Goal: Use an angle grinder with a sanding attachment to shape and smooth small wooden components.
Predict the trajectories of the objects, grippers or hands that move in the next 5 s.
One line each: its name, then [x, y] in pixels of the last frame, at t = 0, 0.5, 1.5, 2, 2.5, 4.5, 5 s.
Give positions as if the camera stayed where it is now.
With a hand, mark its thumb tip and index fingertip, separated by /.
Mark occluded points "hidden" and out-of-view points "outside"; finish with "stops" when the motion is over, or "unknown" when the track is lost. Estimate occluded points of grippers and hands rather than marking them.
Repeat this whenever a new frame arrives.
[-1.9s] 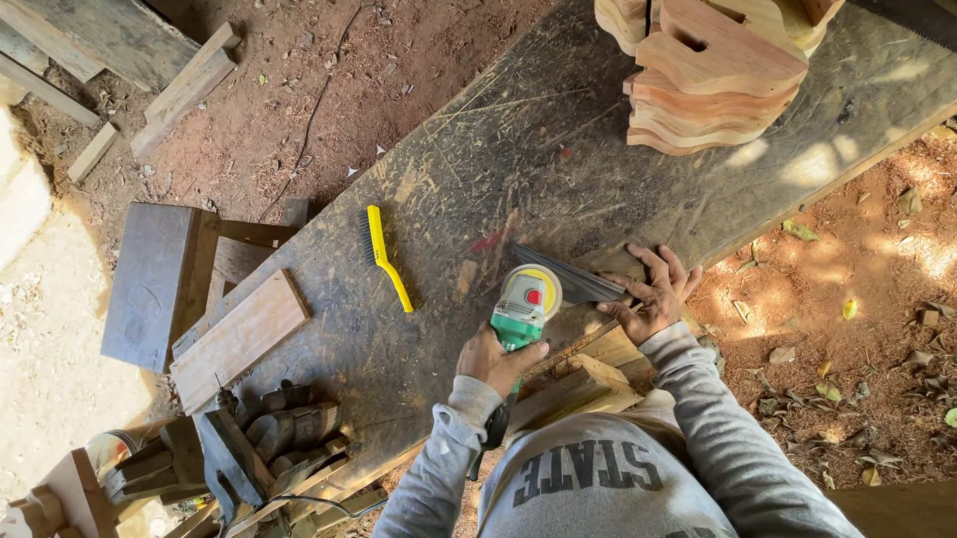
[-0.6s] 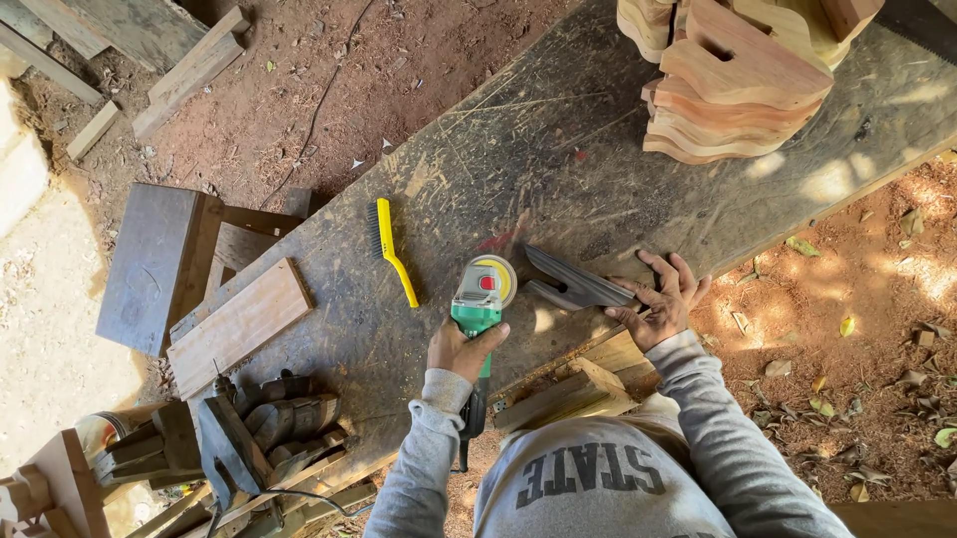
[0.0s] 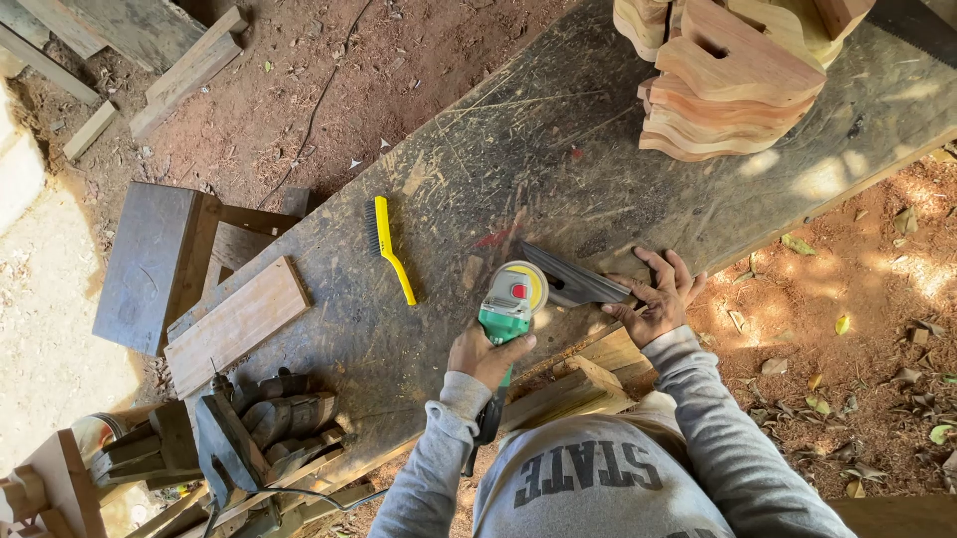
green angle grinder with yellow sanding disc: [505, 318] [541, 325] [472, 353] [462, 407] [455, 407] hidden hidden
dark slotted wooden piece: [573, 279] [593, 280] [605, 252] [605, 276] [610, 277] [583, 230] [583, 230]
dark slotted wooden piece with one pale face: [229, 441] [229, 441] [229, 441] hidden hidden [141, 528] [371, 386]
left hand: [549, 337]/[510, 332] [580, 352]/[538, 341] [500, 373]/[495, 363] [489, 422]/[477, 401] [481, 421]/[468, 400] unknown
right hand: [598, 309]/[609, 274] [599, 308]/[611, 273] [608, 284]/[631, 242] [617, 311]/[649, 257] [602, 332]/[632, 261] [260, 452]/[204, 460] [471, 367]/[468, 313]

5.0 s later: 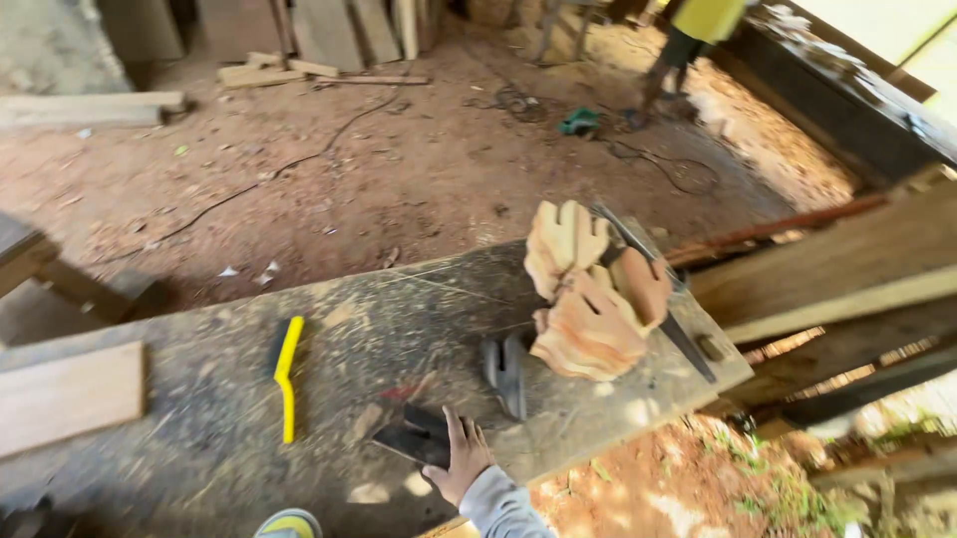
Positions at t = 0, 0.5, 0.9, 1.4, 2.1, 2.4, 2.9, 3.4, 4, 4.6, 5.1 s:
green angle grinder with yellow sanding disc: hidden [371, 489] [434, 448] [445, 449] [480, 468] [490, 474] [487, 471] [450, 443] [476, 456] [487, 468] [432, 449]
dark slotted wooden piece with one pale face: [419, 439] [487, 448] [516, 428] [521, 445] [495, 423] [495, 426] [490, 428] [515, 442] [531, 450] [487, 425] [513, 438]
right hand: [427, 467]/[443, 407] [476, 481]/[490, 448] [505, 467]/[517, 438] stops

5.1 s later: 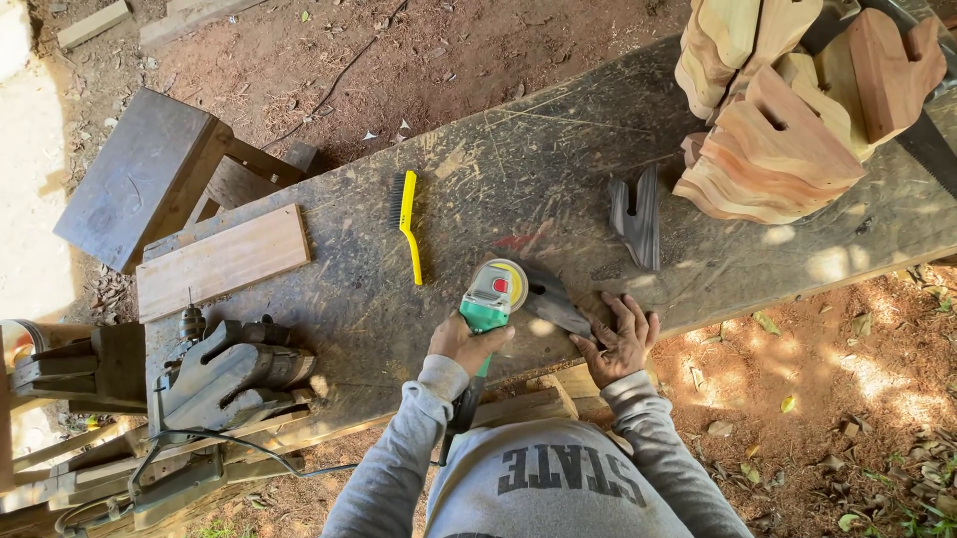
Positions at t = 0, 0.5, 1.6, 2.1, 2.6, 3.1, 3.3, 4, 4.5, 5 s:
green angle grinder with yellow sanding disc: [484, 309] [498, 306] [544, 335] [549, 343] [476, 366] [484, 386] [520, 366] [545, 342] [525, 330] [466, 330]
dark slotted wooden piece with one pale face: [550, 303] [554, 306] [531, 289] [536, 289] [547, 298] [549, 303] [551, 302] [531, 293] [571, 312] [552, 302]
left hand: [525, 336]/[490, 329] [536, 332]/[499, 324] [569, 364]/[529, 347] [579, 371]/[536, 352] [502, 392]/[484, 368] [507, 410]/[485, 389] [552, 395]/[514, 372] [575, 370]/[529, 354] [557, 359]/[511, 346] [510, 354]/[471, 347]

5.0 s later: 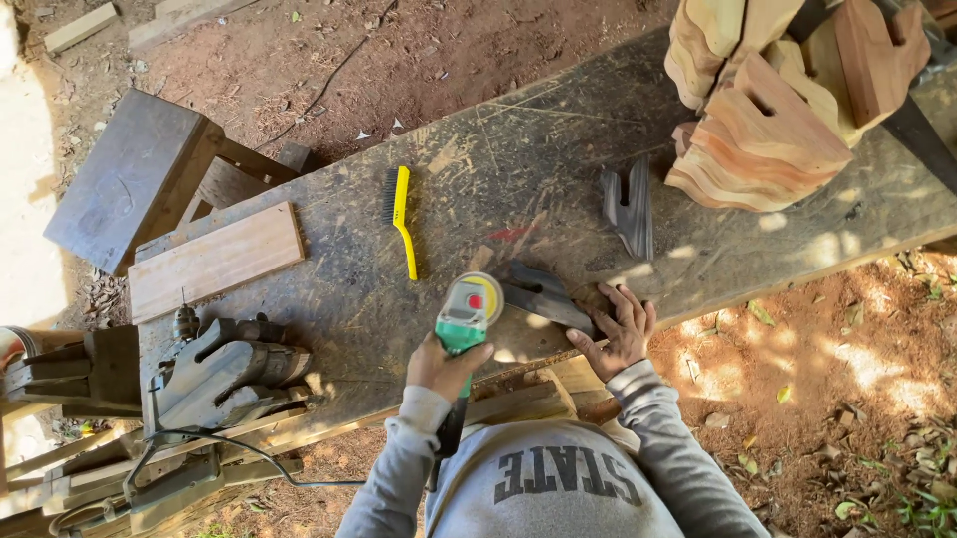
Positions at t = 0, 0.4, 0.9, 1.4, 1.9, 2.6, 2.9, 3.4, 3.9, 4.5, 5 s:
green angle grinder with yellow sanding disc: [461, 329] [414, 379] [421, 368] [429, 357] [475, 335] [511, 344] [530, 350] [548, 356] [530, 348] [492, 321] [512, 335]
dark slotted wooden piece with one pale face: [547, 299] [532, 303] [402, 429] [525, 321] [540, 324] [556, 328] [524, 307] [526, 314] [516, 305] [546, 324] [557, 328]
left hand: [506, 351]/[467, 345] [439, 398]/[425, 391] unknown
right hand: [565, 334]/[579, 302] [546, 335]/[564, 298] [411, 453]/[415, 414] [539, 346]/[561, 322] [561, 345]/[583, 327] [563, 349]/[581, 326] [563, 350]/[580, 325] [566, 344]/[582, 329] [563, 350]/[579, 325] stops

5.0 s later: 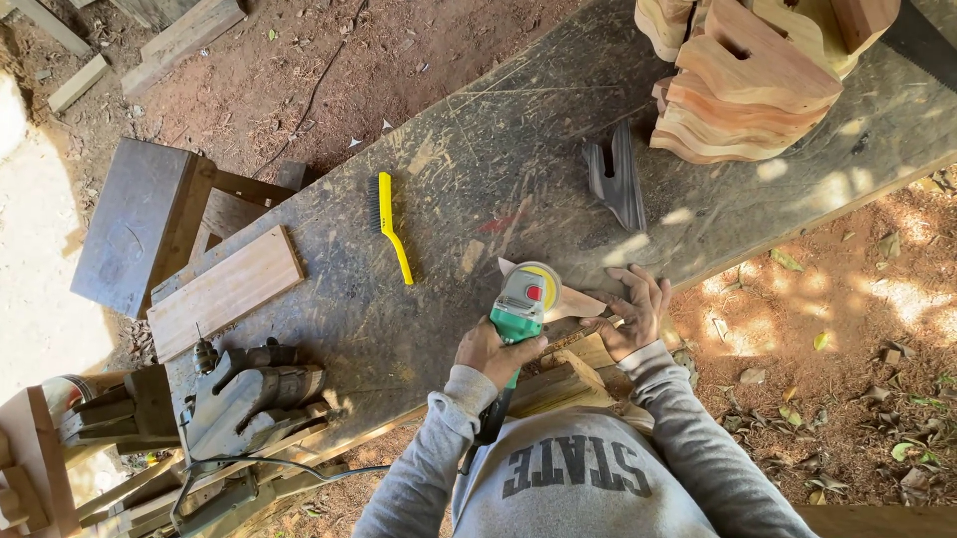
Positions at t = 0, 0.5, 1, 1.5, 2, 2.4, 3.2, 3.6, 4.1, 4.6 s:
green angle grinder with yellow sanding disc: [517, 317] [546, 326] [505, 326] [489, 305] [513, 313] [543, 329] [551, 326] [533, 322] [497, 311] [533, 322]
dark slotted wooden piece with one pale face: [567, 302] [529, 283] [556, 299] [553, 297] [564, 300] [526, 286] [528, 287] [522, 284] [554, 302] [521, 284]
left hand: [560, 343]/[518, 334] [587, 356]/[540, 342] [547, 349]/[507, 341] [535, 325]/[498, 323] [556, 338]/[513, 331] [583, 356]/[536, 344] [588, 351]/[542, 336] [570, 347]/[527, 336] [542, 332]/[501, 329] [575, 348]/[532, 337]

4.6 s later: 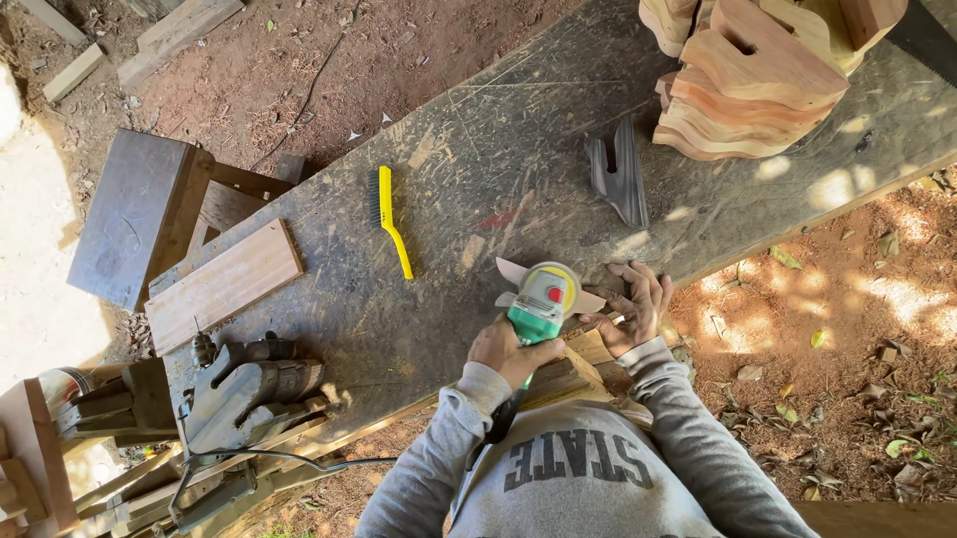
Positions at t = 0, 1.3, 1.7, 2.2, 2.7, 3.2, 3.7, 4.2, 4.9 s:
green angle grinder with yellow sanding disc: [534, 318] [529, 314] [507, 304] [473, 291] [547, 326] [554, 327] [522, 326] [495, 322] [444, 325]
dark slotted wooden piece with one pale face: [522, 281] [575, 302] [558, 300] [549, 296] [529, 283] [533, 283] [568, 290] [555, 288] [555, 291]
left hand: [575, 345]/[532, 334] [571, 333]/[526, 325] [549, 328]/[511, 322] [519, 311]/[487, 307] [591, 352]/[547, 339] [591, 351]/[546, 336] [562, 347]/[517, 339] [538, 341]/[498, 334] [485, 333]/[455, 334]

